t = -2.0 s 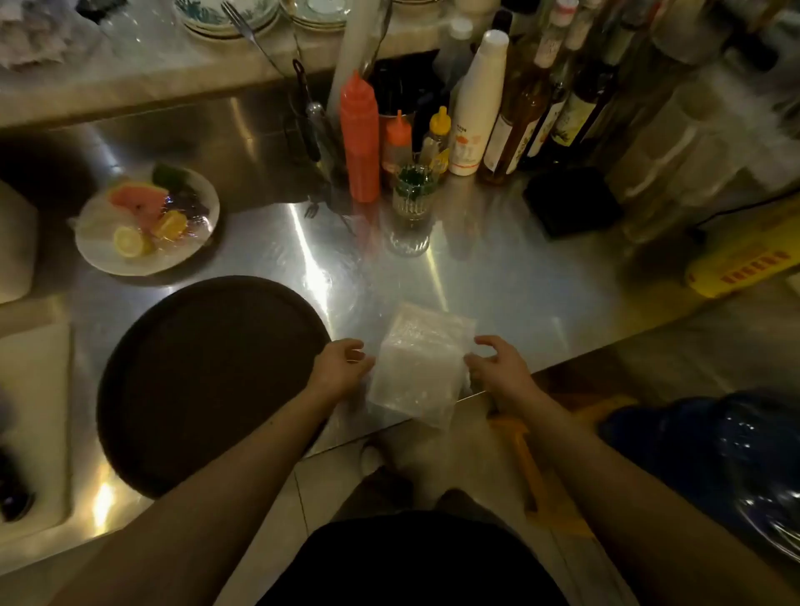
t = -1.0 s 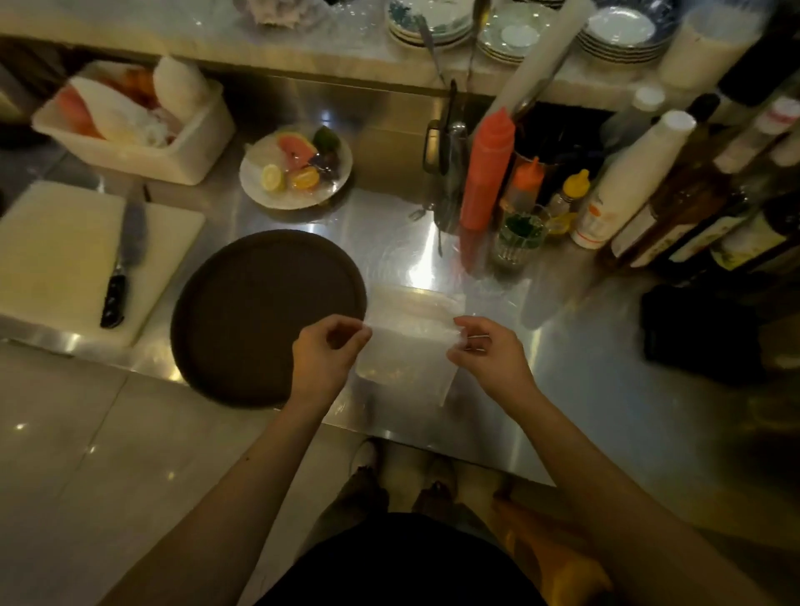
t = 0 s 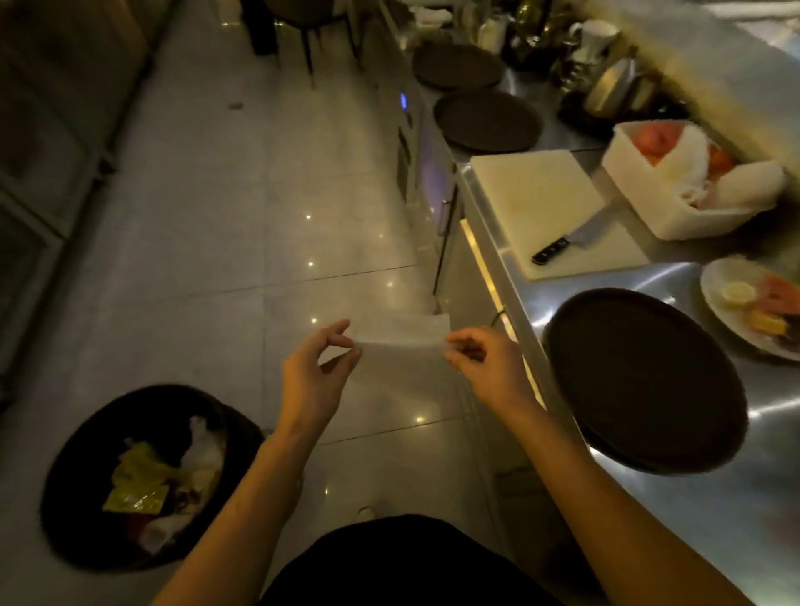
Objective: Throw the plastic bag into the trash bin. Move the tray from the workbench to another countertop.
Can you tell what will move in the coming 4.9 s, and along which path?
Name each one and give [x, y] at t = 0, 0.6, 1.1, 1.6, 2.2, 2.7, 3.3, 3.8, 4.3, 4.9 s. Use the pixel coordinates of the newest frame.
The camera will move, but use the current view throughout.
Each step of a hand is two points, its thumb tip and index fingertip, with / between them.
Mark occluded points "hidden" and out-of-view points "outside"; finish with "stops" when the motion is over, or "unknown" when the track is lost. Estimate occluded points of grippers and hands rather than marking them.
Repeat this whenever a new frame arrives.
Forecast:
clear plastic bag: [400, 340] [235, 396] [201, 424] [161, 458] [148, 477] [151, 469] [172, 450] [172, 450] hidden hidden
left hand: [355, 351]/[351, 352] [161, 404]/[152, 404] [118, 461]/[117, 455] [79, 503]/[76, 506] [72, 525]/[58, 526] [50, 523]/[47, 521] [56, 462]/[60, 455] [259, 365]/[256, 346] [568, 413]/[569, 382] [589, 347]/[591, 324]
right hand: [448, 356]/[448, 342] [253, 349]/[249, 344] [178, 365]/[176, 357] [132, 417]/[136, 405] [108, 446]/[120, 429] [99, 436]/[121, 424] [99, 417]/[114, 402] [305, 340]/[312, 311] [635, 431]/[664, 399] [697, 424]/[741, 425]

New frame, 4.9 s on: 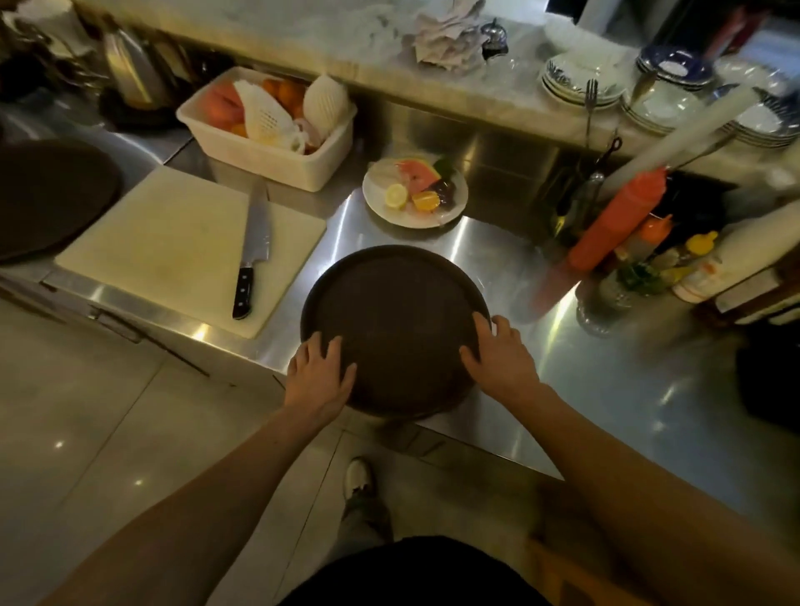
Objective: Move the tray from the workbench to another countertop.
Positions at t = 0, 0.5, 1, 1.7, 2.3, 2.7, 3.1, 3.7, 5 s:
round brown serving tray: [395, 330] [398, 329] [400, 334] [304, 313] outside outside outside [26, 209] [51, 215]
left hand: [353, 362]/[336, 336] [333, 327]/[306, 306] [319, 321]/[302, 326] [159, 345]/[151, 353] outside outside outside outside outside
right hand: [461, 345]/[479, 314] [460, 341]/[484, 326] [494, 328]/[492, 321] [397, 245]/[401, 243] [100, 286]/[111, 281] [39, 258]/[49, 252] [63, 179]/[69, 180] [91, 183]/[98, 182] [90, 189]/[97, 186]

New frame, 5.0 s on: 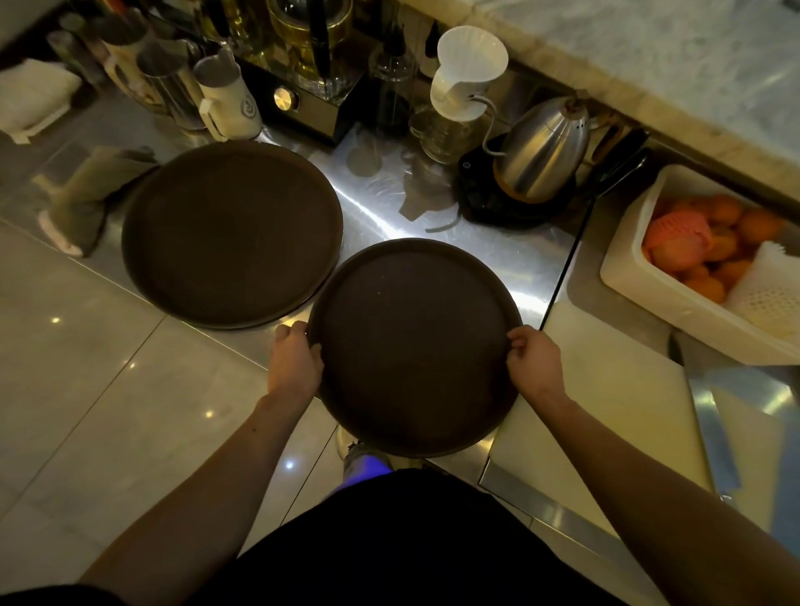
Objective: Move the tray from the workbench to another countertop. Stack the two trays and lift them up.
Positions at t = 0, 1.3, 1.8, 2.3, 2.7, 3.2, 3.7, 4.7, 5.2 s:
round brown serving tray: [415, 346] [419, 344] [431, 339] stops
round brown serving tray: [232, 234] [232, 234] [232, 234] [232, 234] [232, 234] [238, 233] [244, 240] [229, 298] [350, 358]
left hand: [315, 345]/[308, 330] [324, 391]/[319, 368] [236, 398]/[216, 377] [74, 367]/[61, 348] [94, 307]/[86, 292] [142, 257]/[124, 248] [141, 262]/[125, 253] [90, 284]/[88, 272] [241, 313]/[241, 298]
right hand: [517, 355]/[508, 339] [476, 401]/[474, 369] [375, 388]/[375, 343] [267, 354]/[284, 306] [267, 293]/[289, 248] [310, 231]/[330, 202] [334, 232]/[340, 215] [343, 316]/[345, 295] [455, 412]/[467, 391]

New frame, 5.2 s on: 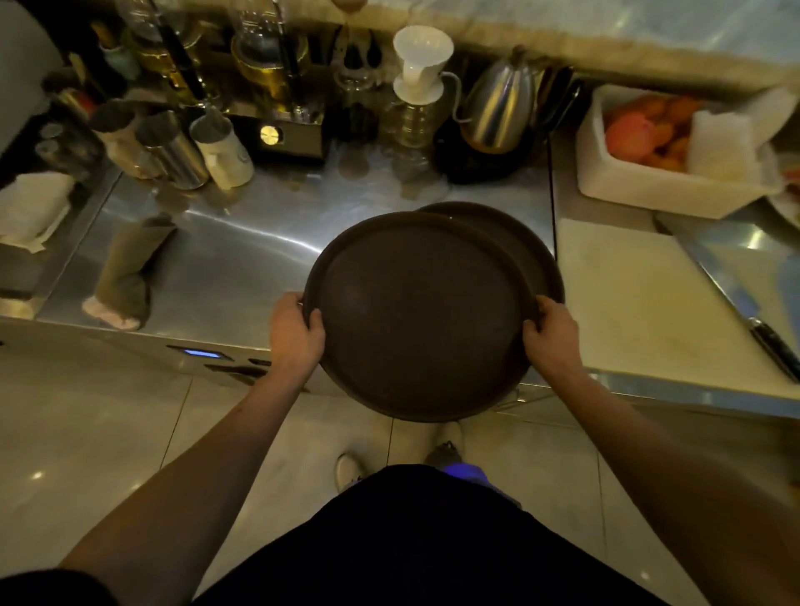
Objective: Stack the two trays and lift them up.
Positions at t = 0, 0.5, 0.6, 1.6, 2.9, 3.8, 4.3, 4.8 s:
round brown serving tray: [421, 316] [478, 302] [478, 303] [462, 291] [460, 294] [451, 289] [438, 281] [457, 278]
left hand: [320, 307]/[312, 297] [389, 299]/[377, 292] [390, 303]/[377, 295] [379, 287]/[368, 280] [377, 291]/[364, 291] [365, 265]/[364, 275] [347, 248]/[347, 254] [346, 236]/[351, 238]
right hand: [528, 321]/[528, 305] [581, 305]/[576, 290] [580, 305]/[574, 290] [561, 296]/[563, 280] [554, 298]/[559, 299] [549, 276]/[550, 283] [548, 280]/[552, 285] [598, 288]/[600, 286]

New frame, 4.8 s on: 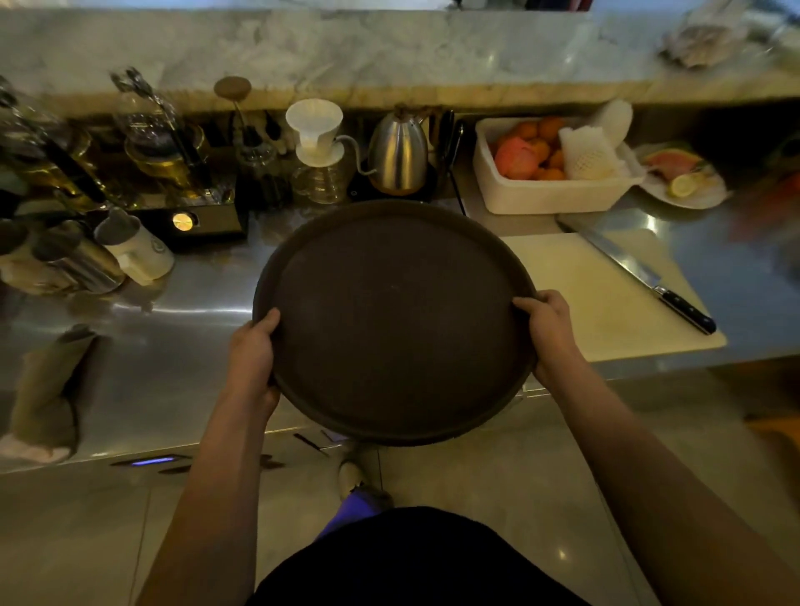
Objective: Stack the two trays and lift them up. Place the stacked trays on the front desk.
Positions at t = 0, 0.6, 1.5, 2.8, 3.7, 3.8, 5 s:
round brown serving tray: hidden hidden hidden hidden outside outside [9, 29]
round brown serving tray: hidden hidden hidden hidden outside outside [12, 36]
round brown serving tray: [395, 321] [446, 323] outside outside outside outside outside
left hand: [276, 310]/[283, 309] [265, 325]/[277, 304] outside outside outside outside outside
right hand: [520, 300]/[522, 297] [624, 276]/[619, 258] [272, 151]/[311, 124] outside outside outside outside

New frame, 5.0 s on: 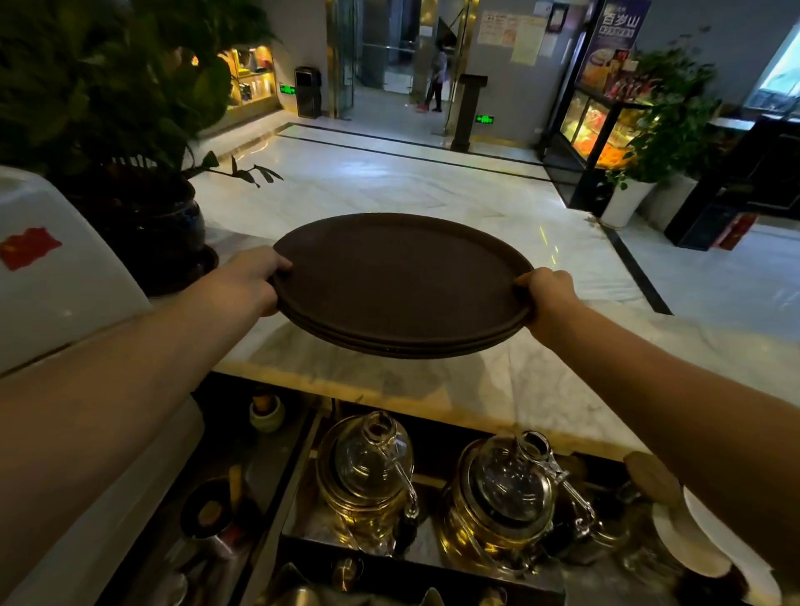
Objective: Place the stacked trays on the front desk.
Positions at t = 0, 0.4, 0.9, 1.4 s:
round brown serving tray: [402, 279] [387, 306] [384, 317] [381, 318]
left hand: [289, 273]/[288, 272] [293, 300]/[293, 297] [298, 307]/[291, 304] [299, 308]/[292, 304]
right hand: [518, 288]/[524, 280] [484, 315]/[490, 307] [474, 323]/[480, 316] [472, 324]/[475, 318]

